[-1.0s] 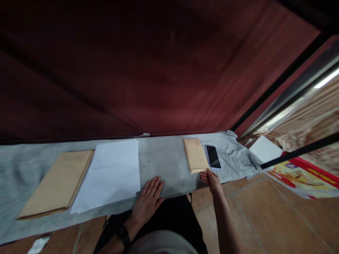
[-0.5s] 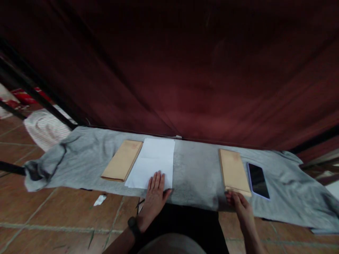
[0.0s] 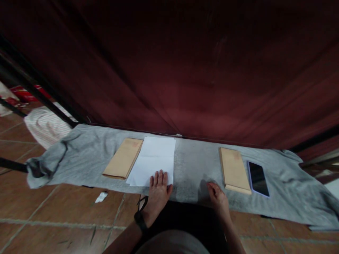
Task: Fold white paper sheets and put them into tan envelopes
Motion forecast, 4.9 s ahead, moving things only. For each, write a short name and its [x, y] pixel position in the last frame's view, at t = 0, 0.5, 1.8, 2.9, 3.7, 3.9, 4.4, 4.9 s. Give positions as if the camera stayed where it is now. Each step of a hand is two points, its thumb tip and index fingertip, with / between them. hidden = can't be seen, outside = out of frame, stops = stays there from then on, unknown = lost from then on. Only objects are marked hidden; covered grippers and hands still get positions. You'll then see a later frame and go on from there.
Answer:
white paper sheet: [154, 162] [154, 162] [193, 174] [195, 171] stops
left hand: [169, 185]/[166, 174] [169, 184]/[168, 174] [200, 203]/[198, 190] [177, 194]/[190, 184] [181, 190]/[191, 183] [181, 190]/[191, 183] [193, 184]/[194, 174] [195, 169]/[192, 158]
right hand: [209, 187]/[206, 186] [209, 187]/[206, 185] [209, 183]/[207, 178] [218, 187]/[214, 183] [208, 183]/[204, 174] [194, 174]/[192, 165] stops

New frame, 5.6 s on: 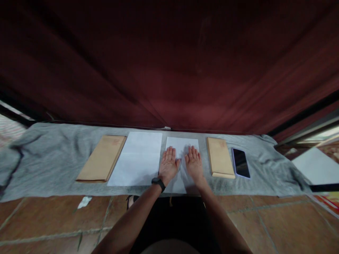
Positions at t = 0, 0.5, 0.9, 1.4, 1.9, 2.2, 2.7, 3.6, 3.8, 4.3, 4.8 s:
left hand: [178, 160]/[174, 149] [177, 161]/[174, 150] [178, 160]/[174, 150] [178, 160]/[174, 150] [188, 148]/[184, 141] [184, 146]/[179, 139] [176, 148]/[171, 140] [178, 171]/[182, 159] [177, 171]/[178, 160] [182, 192]/[184, 176] [184, 186]/[189, 177]
right hand: [186, 157]/[189, 148] [178, 151]/[178, 144] [190, 148]/[192, 141] [185, 152]/[186, 145] [187, 153]/[186, 144] [186, 152]/[186, 145] [185, 152]/[186, 144] [176, 171]/[178, 159] [179, 177]/[181, 165] [190, 181]/[190, 170] [195, 173]/[196, 164]

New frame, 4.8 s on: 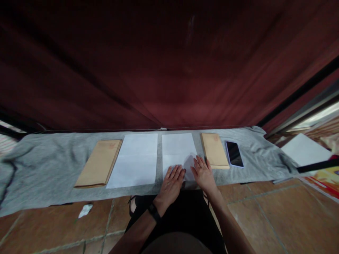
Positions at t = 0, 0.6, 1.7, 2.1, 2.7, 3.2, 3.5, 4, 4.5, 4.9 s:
left hand: [182, 181]/[186, 172] [178, 171]/[178, 160] [173, 170]/[170, 159] [189, 171]/[185, 160] [177, 170]/[175, 158] [177, 168]/[173, 157] [175, 168]/[169, 157] [184, 174]/[181, 161] [181, 162]/[174, 152] [176, 160]/[169, 151]
right hand: [192, 168]/[193, 160] [181, 165]/[179, 157] [192, 172]/[196, 161] [193, 172]/[196, 161] [179, 166]/[179, 156] [185, 164]/[187, 155] [188, 165]/[193, 156] [189, 166]/[194, 156] [189, 166]/[194, 156] [186, 159]/[188, 150]

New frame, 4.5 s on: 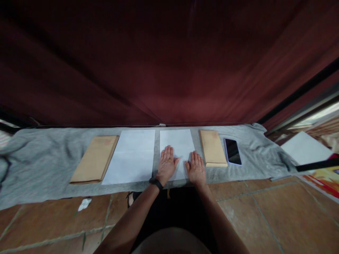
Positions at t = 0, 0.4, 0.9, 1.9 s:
left hand: [178, 159]/[172, 149] [173, 157]/[166, 148] [176, 152]/[173, 144] [169, 142]/[165, 134]
right hand: [186, 163]/[192, 153] [183, 156]/[185, 147] [179, 155]/[178, 146] [176, 143]/[176, 137]

